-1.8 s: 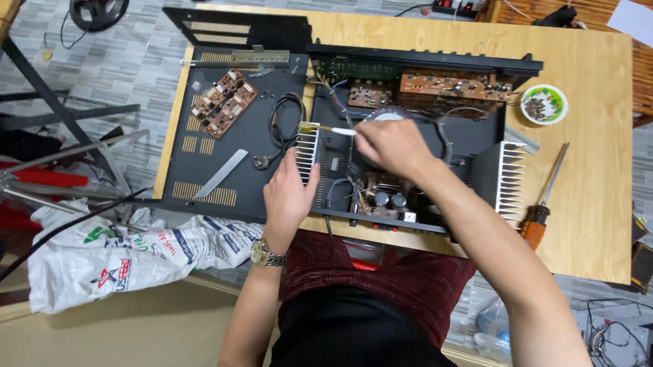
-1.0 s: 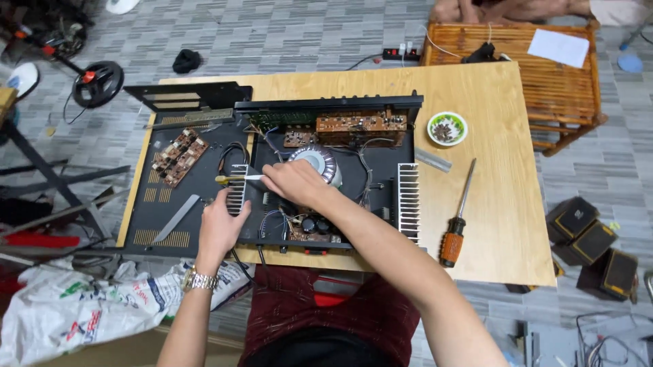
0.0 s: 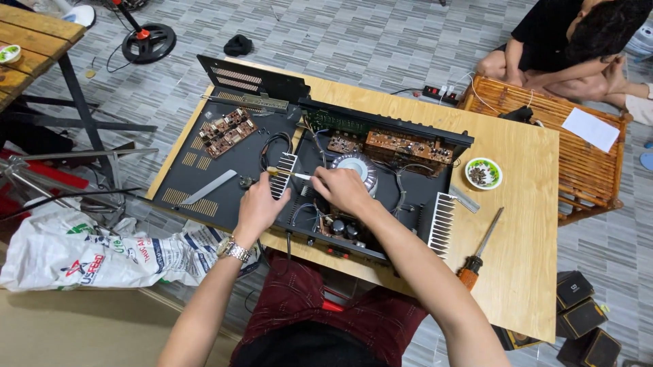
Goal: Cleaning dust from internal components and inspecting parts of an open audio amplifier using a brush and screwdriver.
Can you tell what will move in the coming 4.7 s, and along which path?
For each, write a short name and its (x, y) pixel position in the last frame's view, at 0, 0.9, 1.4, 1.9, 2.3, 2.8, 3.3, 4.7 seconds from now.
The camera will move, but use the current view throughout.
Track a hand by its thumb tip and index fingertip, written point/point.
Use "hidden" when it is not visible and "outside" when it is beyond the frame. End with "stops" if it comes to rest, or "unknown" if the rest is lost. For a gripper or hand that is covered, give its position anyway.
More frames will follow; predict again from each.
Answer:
small white-handled brush: (295, 174) (299, 183) (299, 181) (295, 185) (303, 185) stops
right hand: (313, 180)/(320, 182) (311, 190)/(310, 181) (313, 187)/(310, 180) (311, 191)/(306, 185) (318, 188)/(319, 183) (316, 187)/(316, 181) (320, 187)/(326, 184) (318, 190)/(325, 189)

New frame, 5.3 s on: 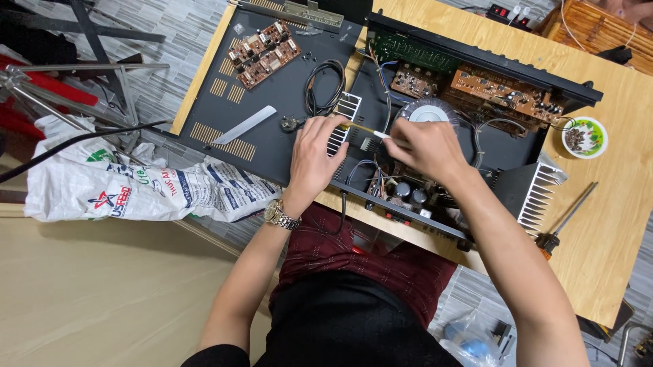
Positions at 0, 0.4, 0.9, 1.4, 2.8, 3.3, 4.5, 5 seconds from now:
small white-handled brush: (373, 133) (373, 132) (371, 133) (370, 130) (364, 138) (379, 112) (364, 141) (359, 143)
left hand: (345, 146)/(348, 122) (345, 146)/(347, 122) (345, 146)/(344, 119) (346, 146)/(344, 117) (345, 147)/(333, 108) stops
right hand: (389, 140)/(400, 139) (388, 140)/(399, 142) (388, 140)/(397, 139) (385, 139)/(395, 141) (377, 146)/(386, 149) (392, 127)/(403, 123) (380, 153)/(388, 153) (372, 151)/(382, 155)

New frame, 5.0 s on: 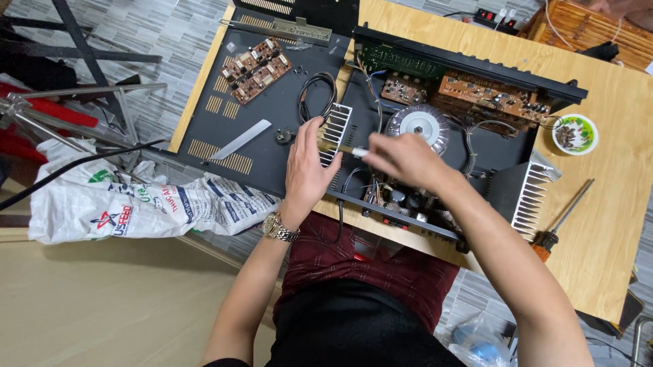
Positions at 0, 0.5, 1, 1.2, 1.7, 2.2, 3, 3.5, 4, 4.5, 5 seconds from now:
small white-handled brush: (352, 151) (363, 131) (355, 137) (362, 127) (358, 134) (356, 136) (359, 136) (355, 136) (357, 136) (366, 137) (360, 137)
left hand: (338, 155)/(323, 118) (338, 155)/(322, 119) (338, 155)/(321, 119) (339, 155)/(321, 118) (339, 155)/(322, 118) (340, 155)/(324, 120) (339, 156)/(323, 121) (340, 156)/(326, 122) (347, 150)/(343, 125) (347, 150)/(345, 125) (347, 150)/(351, 127)
right hand: (366, 158)/(376, 161) (376, 141)/(384, 138) (369, 146)/(377, 148) (375, 139)/(384, 140) (372, 143)/(380, 147) (370, 147)/(378, 146) (373, 145)/(383, 145) (369, 145)/(377, 143) (368, 144)/(377, 144) (377, 144)/(389, 142) (371, 144)/(380, 143)

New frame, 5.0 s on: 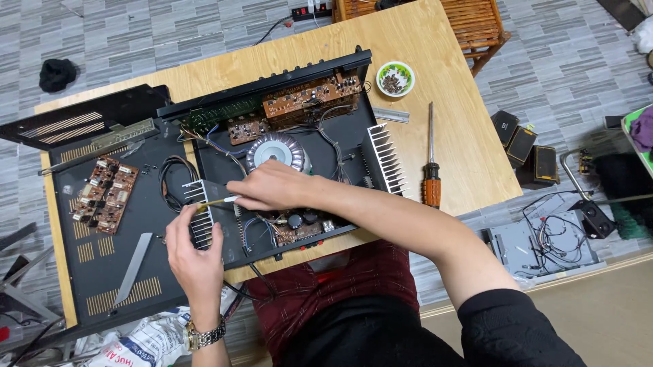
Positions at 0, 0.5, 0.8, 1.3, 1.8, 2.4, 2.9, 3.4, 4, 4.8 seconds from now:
small white-handled brush: (223, 201) (222, 202) (217, 204) (219, 203) (221, 203) (226, 197) (229, 195) (223, 190) (230, 215) (224, 241)
left hand: (213, 225)/(199, 206) (213, 225)/(194, 207) (214, 225)/(192, 207) (213, 225)/(191, 207) (217, 224)/(189, 207) (216, 233)/(181, 213) (177, 175)/(183, 172) (188, 179)/(183, 191) (175, 173)/(174, 191) (187, 173)/(171, 193)
right hand: (238, 200)/(245, 193) (237, 202)/(244, 195) (232, 206)/(240, 197) (232, 205)/(240, 197) (236, 202)/(240, 199) (243, 198)/(255, 191) (246, 194)/(253, 188) (241, 188)/(244, 184) (246, 207)/(248, 207) (237, 233)/(246, 232)

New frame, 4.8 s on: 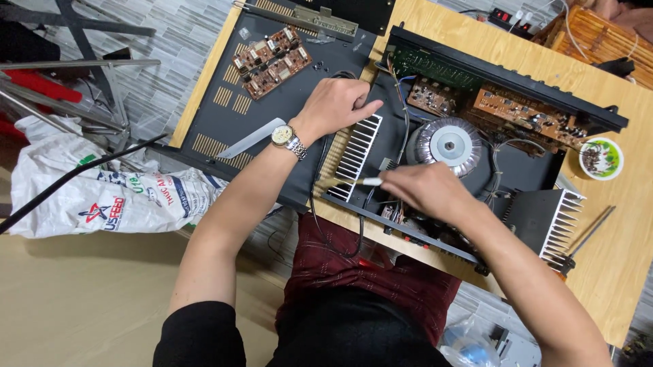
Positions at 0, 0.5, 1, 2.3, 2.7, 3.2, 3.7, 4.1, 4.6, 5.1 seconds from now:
small white-handled brush: (361, 181) (383, 161) (395, 142) (408, 120) (402, 126) (385, 152) (372, 162) (375, 166) (392, 144) (447, 173)
left hand: (380, 100)/(351, 106) (379, 101)/(352, 106) (381, 100)/(353, 106) (435, 228)/(414, 213) (434, 221)/(410, 212) (434, 220)/(410, 214) (433, 219)/(410, 213) (431, 219)/(409, 213) (434, 219)/(410, 212) (426, 219)/(408, 210)
right hand: (382, 184)/(383, 188) (403, 166)/(406, 172) (418, 150)/(418, 148) (430, 136)/(431, 135) (427, 142)/(430, 146) (409, 162)/(413, 165) (401, 170)/(399, 172) (399, 175)/(402, 176) (415, 154)/(416, 161) (462, 197)/(461, 193)

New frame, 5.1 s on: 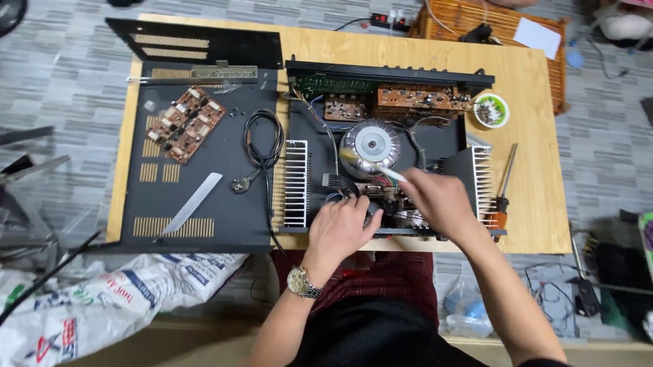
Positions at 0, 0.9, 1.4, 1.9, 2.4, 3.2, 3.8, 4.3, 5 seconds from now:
small white-handled brush: (382, 169) (476, 173) (470, 171) (467, 170) (440, 186) (498, 198) (505, 233) (495, 188) (502, 197)
left hand: (380, 215)/(363, 213) (372, 207)/(358, 208) (371, 209)/(359, 209) (373, 197)/(366, 204) (353, 186)/(348, 203) (359, 193)/(350, 204) stops
right hand: (402, 185)/(400, 182) (476, 194)/(470, 198) (469, 192)/(466, 194) (469, 192)/(475, 183) (453, 207)/(454, 196) (507, 224)/(498, 217) (521, 251)/(516, 244) (512, 204)/(506, 201) (515, 219)/(510, 216)

